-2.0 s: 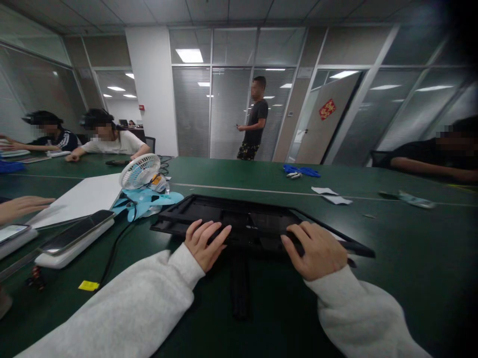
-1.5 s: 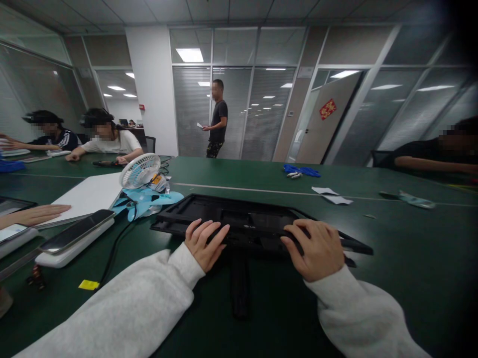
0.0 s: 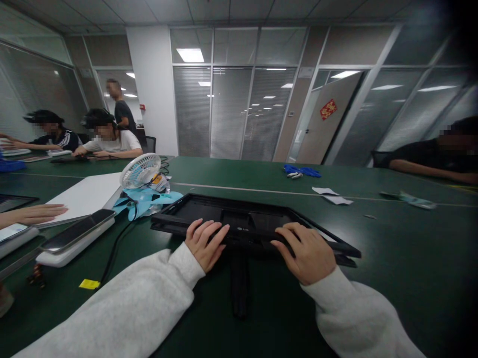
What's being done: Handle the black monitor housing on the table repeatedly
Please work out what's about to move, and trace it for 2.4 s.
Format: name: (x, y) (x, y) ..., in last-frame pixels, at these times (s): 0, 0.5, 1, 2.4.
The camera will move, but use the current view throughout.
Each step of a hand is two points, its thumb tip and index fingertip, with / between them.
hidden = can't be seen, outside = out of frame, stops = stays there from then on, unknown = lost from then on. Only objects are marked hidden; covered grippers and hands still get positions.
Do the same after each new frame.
right hand: (275, 242)/(278, 232) (273, 242)/(275, 232) (266, 252)/(259, 232) (264, 255)/(256, 236)

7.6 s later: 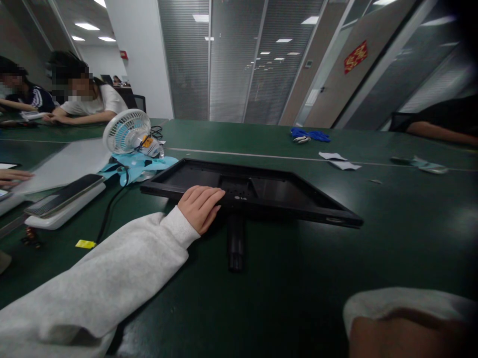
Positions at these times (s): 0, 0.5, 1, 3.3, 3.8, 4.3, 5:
black monitor housing with stand: (245, 191) (244, 191) (243, 185) (243, 187) (242, 186) (250, 187) (263, 180)
left hand: (217, 207)/(227, 193) (217, 207)/(226, 193) (217, 207)/(226, 192) (219, 151)/(216, 142) (233, 168)/(227, 164) (222, 199)/(223, 187) (213, 207)/(223, 183)

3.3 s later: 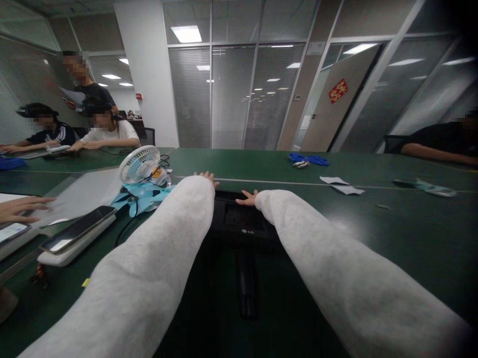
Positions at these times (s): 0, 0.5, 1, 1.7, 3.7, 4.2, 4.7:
black monitor housing with stand: (248, 218) (247, 219) (256, 226) (268, 217) hidden (391, 226) (376, 228)
left hand: (224, 183)/(221, 175) (238, 201)/(231, 196) (230, 239)/(230, 225) (222, 245)/(230, 222) (219, 249)/(221, 235) stops
right hand: (242, 202)/(246, 195) (239, 204)/(242, 198) (261, 252)/(262, 232) (269, 235)/(278, 226) unknown

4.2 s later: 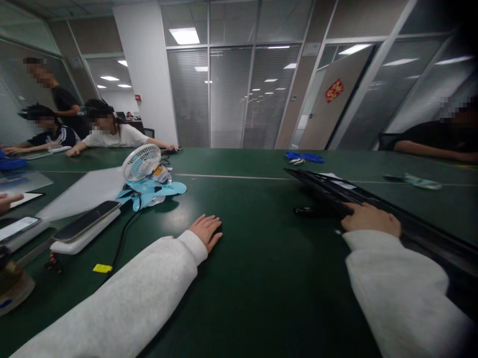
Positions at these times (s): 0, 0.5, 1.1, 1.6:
black monitor housing with stand: (373, 209) (359, 210) (279, 202) (248, 206)
left hand: (221, 234)/(222, 223) (221, 234)/(223, 222) (222, 226)/(228, 207) (226, 230)/(232, 219)
right hand: (346, 214)/(344, 205) (322, 214)/(318, 202) (284, 228)/(263, 209) (276, 236)/(249, 219)

